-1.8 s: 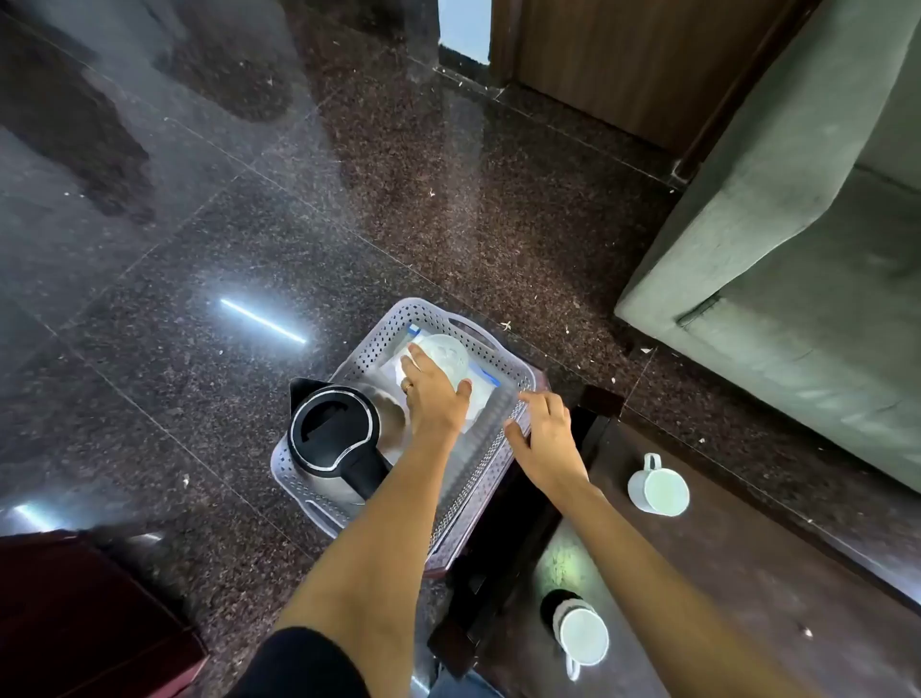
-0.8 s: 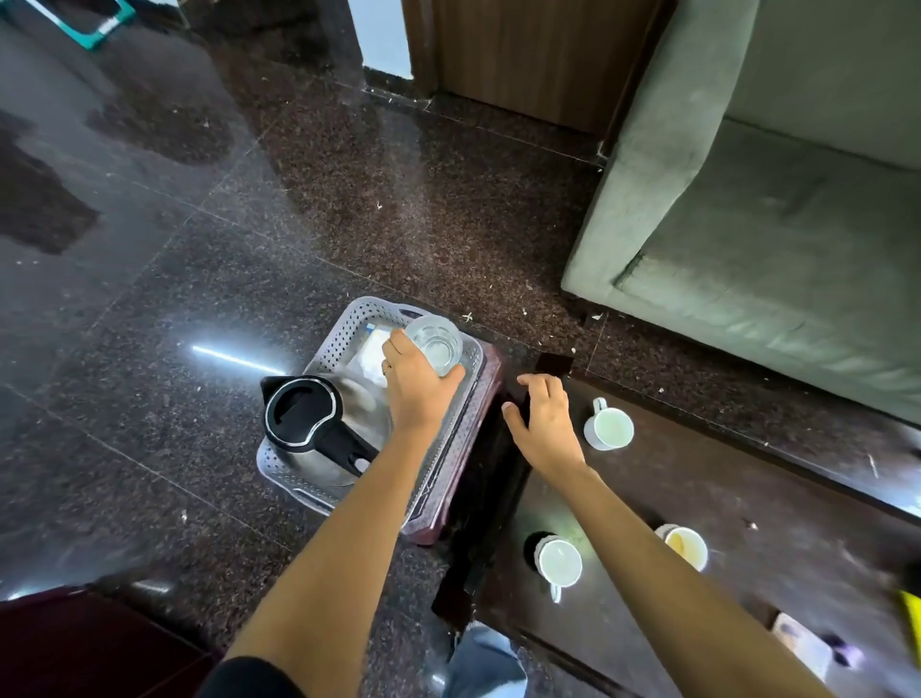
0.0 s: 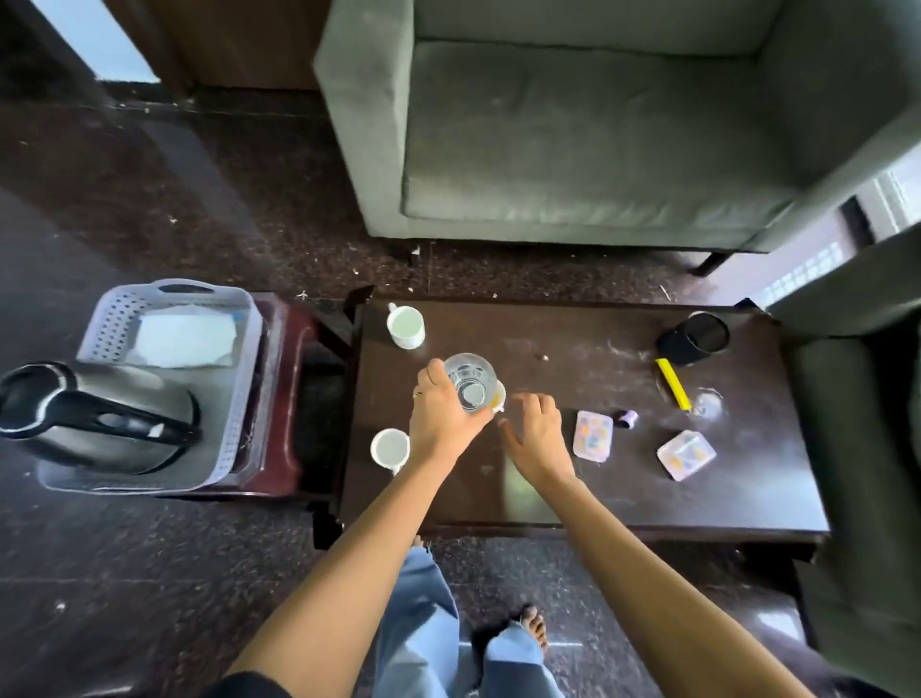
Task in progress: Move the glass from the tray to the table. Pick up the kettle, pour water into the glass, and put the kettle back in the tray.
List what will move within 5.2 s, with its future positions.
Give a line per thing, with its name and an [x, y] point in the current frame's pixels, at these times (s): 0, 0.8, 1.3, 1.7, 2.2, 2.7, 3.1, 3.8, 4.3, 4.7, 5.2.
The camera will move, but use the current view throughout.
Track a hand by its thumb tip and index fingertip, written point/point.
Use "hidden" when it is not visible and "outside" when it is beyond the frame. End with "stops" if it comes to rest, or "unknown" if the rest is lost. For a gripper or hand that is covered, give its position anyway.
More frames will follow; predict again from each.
clear drinking glass: [469, 383] [554, 448] stops
steel kettle with black handle: [101, 417] [101, 417] [101, 417] [101, 417] [101, 417] [144, 411] [139, 401] [289, 333] [527, 431] [606, 509] [618, 537]
left hand: [494, 409]/[445, 370] [574, 476]/[539, 435] [579, 479]/[531, 426] [471, 395]/[454, 402] [217, 444]/[231, 456] [58, 493]/[72, 505] [46, 509]/[59, 519] [190, 429]/[197, 433] [443, 446]/[454, 447] [548, 486]/[558, 485] [553, 497]/[577, 517]
right hand: [505, 424]/[514, 406] [597, 491]/[601, 474] [599, 506]/[603, 488] [549, 473]/[555, 455] [281, 417]/[293, 403] [71, 412]/[119, 418] [61, 368]/[100, 406] [260, 295]/[302, 346] [570, 400]/[577, 451] [673, 487]/[668, 540] [637, 508]/[659, 545]

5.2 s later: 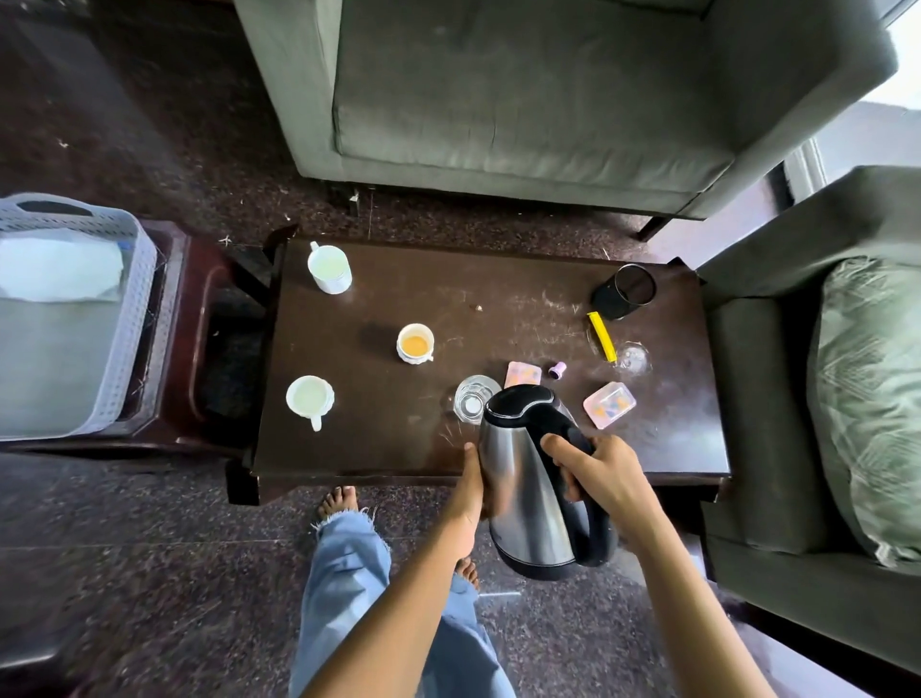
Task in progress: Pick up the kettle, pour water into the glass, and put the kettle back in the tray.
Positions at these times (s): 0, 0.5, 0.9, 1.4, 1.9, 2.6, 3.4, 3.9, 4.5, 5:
steel kettle with black handle: [538, 479] [546, 482] [550, 483] [554, 485] [554, 488] [556, 492] [554, 494] [538, 491] [522, 481] [377, 351]
left hand: [470, 437]/[496, 459] [477, 445]/[514, 470] [473, 446]/[517, 476] [475, 444]/[520, 470] [477, 447]/[525, 475] [482, 455]/[531, 483] [484, 456]/[532, 487] [474, 447]/[516, 479] [469, 417]/[494, 433] [245, 307]/[265, 296]
right hand: [545, 440]/[564, 476] [538, 421]/[563, 454] [528, 412]/[557, 448] [526, 409]/[554, 443] [523, 405]/[553, 443] [523, 406]/[552, 440] [521, 404]/[548, 440] [523, 403]/[554, 458] [567, 472]/[547, 523] [368, 338]/[377, 405]

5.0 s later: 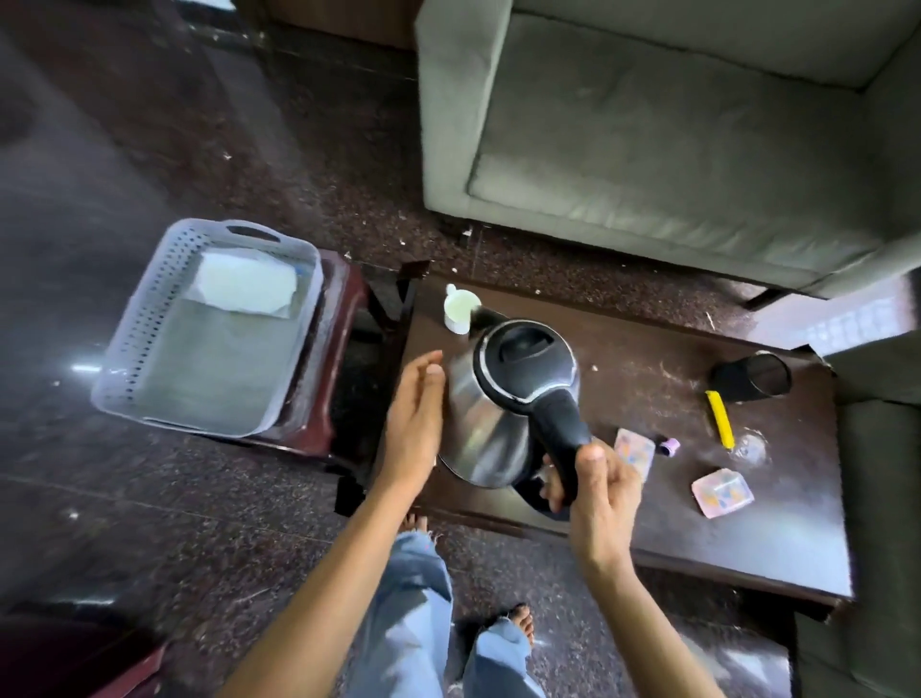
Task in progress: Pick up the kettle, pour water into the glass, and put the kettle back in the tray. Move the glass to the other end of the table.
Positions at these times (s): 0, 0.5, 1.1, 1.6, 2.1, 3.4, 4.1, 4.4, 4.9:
clear drinking glass: [584, 462] [584, 462] [584, 462] [584, 462] [584, 462] [594, 398] [602, 327] [601, 327] [612, 330]
steel kettle with black handle: [509, 406] [247, 311] [195, 358] [198, 354] [179, 375] stops
left hand: [436, 367]/[447, 356] [111, 303]/[149, 293] [85, 367]/[120, 365] [73, 379]/[97, 372] [335, 395]/[320, 402] [555, 373]/[548, 374] [580, 326]/[571, 329] [573, 329]/[565, 332] [507, 312]/[506, 318]
right hand: [584, 437]/[561, 489] [217, 337]/[246, 343] [178, 377]/[186, 359] [182, 378]/[216, 338] [424, 399]/[449, 369] [580, 409]/[615, 376] [588, 339]/[627, 310] [590, 338]/[627, 310] [550, 310]/[580, 279]

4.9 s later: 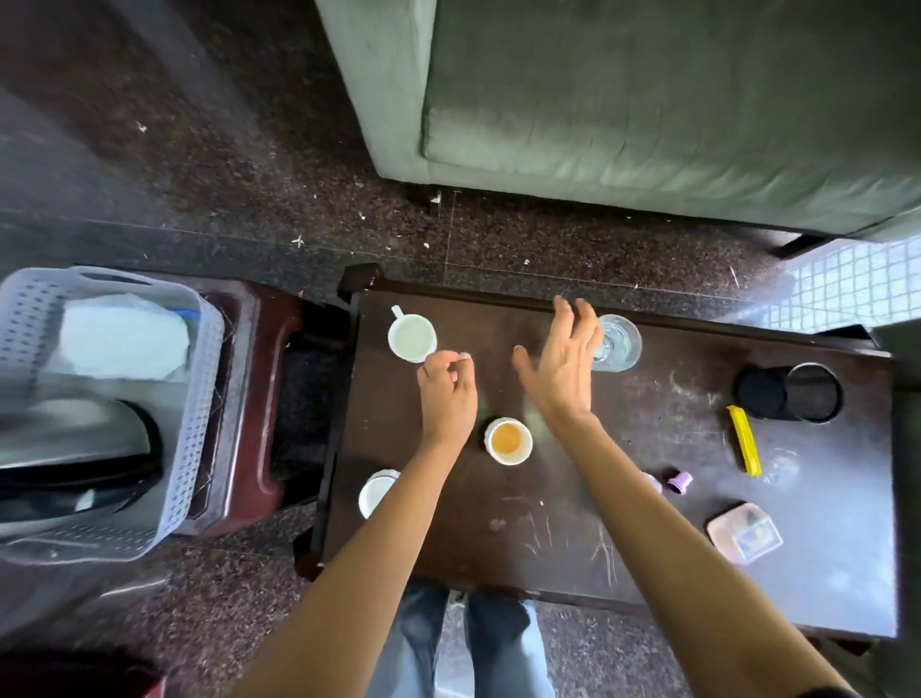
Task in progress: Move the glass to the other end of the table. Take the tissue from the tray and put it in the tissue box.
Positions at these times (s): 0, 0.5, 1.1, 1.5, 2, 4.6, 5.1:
clear zip bag with blue seal: [125, 338] [125, 338] [125, 338] [107, 333] [285, 350] [458, 513] [529, 574]
stack of white tissues: [125, 338] [125, 338] [125, 338] [117, 326] [308, 340] [439, 442] [488, 503]
left hand: [462, 360]/[465, 363] [194, 392]/[204, 391] [113, 425]/[131, 416] [89, 404]/[118, 399] [264, 368]/[264, 349] [413, 423]/[417, 427] [458, 479]/[459, 498]
right hand: [522, 348]/[561, 303] [244, 369]/[241, 325] [163, 407]/[178, 384] [107, 355]/[122, 337] [333, 369]/[348, 347] [466, 448]/[456, 449] [509, 507]/[510, 493]

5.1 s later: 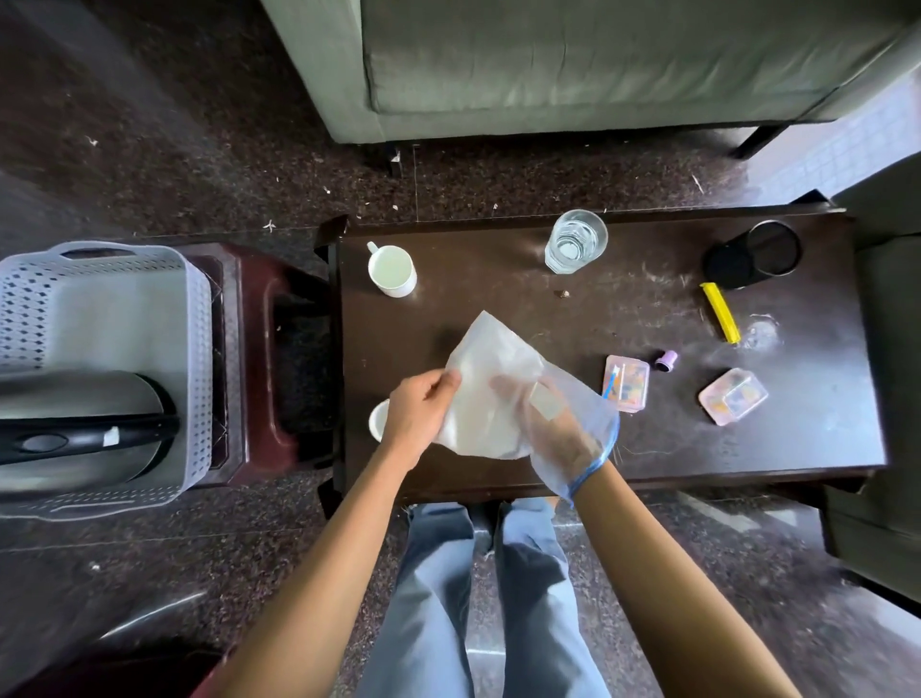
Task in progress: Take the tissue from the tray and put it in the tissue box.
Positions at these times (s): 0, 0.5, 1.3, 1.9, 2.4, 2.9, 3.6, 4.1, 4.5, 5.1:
clear zip bag with blue seal: [525, 403] [547, 446] [547, 438] stops
stack of white tissues: [488, 390] [639, 448] [651, 396] [639, 385] [654, 370] [658, 363] [611, 344] [583, 329] [567, 328] [580, 319]
left hand: [455, 368]/[460, 390] [477, 438]/[492, 440] [597, 392]/[578, 382] [618, 376]/[621, 358] [612, 359]/[620, 357] [640, 341]/[645, 354] [591, 319]/[633, 337] [536, 302]/[560, 316] [511, 287]/[537, 305] [547, 305]/[585, 320]
right hand: [505, 378]/[504, 369] [624, 439]/[617, 426] [651, 398]/[651, 409] [660, 366]/[641, 392] [698, 342]/[710, 374] [673, 335]/[654, 376] [598, 351]/[611, 318] [611, 324]/[604, 326] [609, 323]/[601, 325] [568, 330]/[575, 318]

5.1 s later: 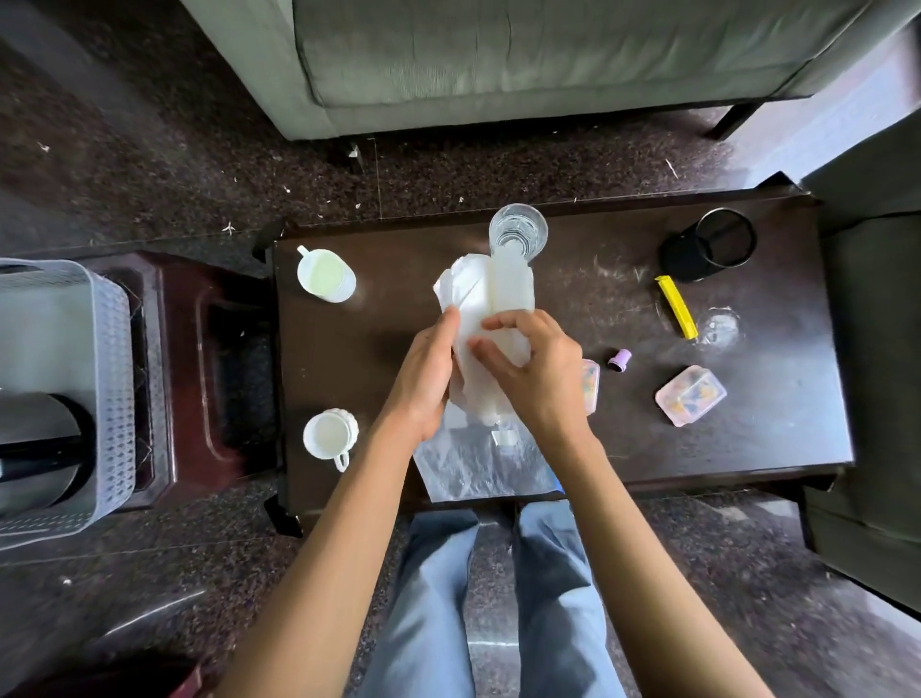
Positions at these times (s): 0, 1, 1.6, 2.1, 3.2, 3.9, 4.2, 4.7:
stack of white tissues: [486, 328] [628, 291] [681, 291] [702, 285] [798, 193] [741, 211] [737, 214] [733, 224]
left hand: [456, 312]/[496, 327] [591, 253]/[580, 299] [661, 262]/[654, 303] [651, 256]/[666, 274] [761, 203]/[748, 198] [725, 238]/[703, 248] [729, 227]/[703, 238] [732, 230]/[706, 243]
right hand: [477, 339]/[487, 326] [654, 293]/[694, 239] [683, 283]/[686, 293] [760, 251]/[753, 286] [801, 229]/[816, 227] [734, 245]/[741, 252] [734, 239]/[734, 263] [734, 237]/[735, 265]

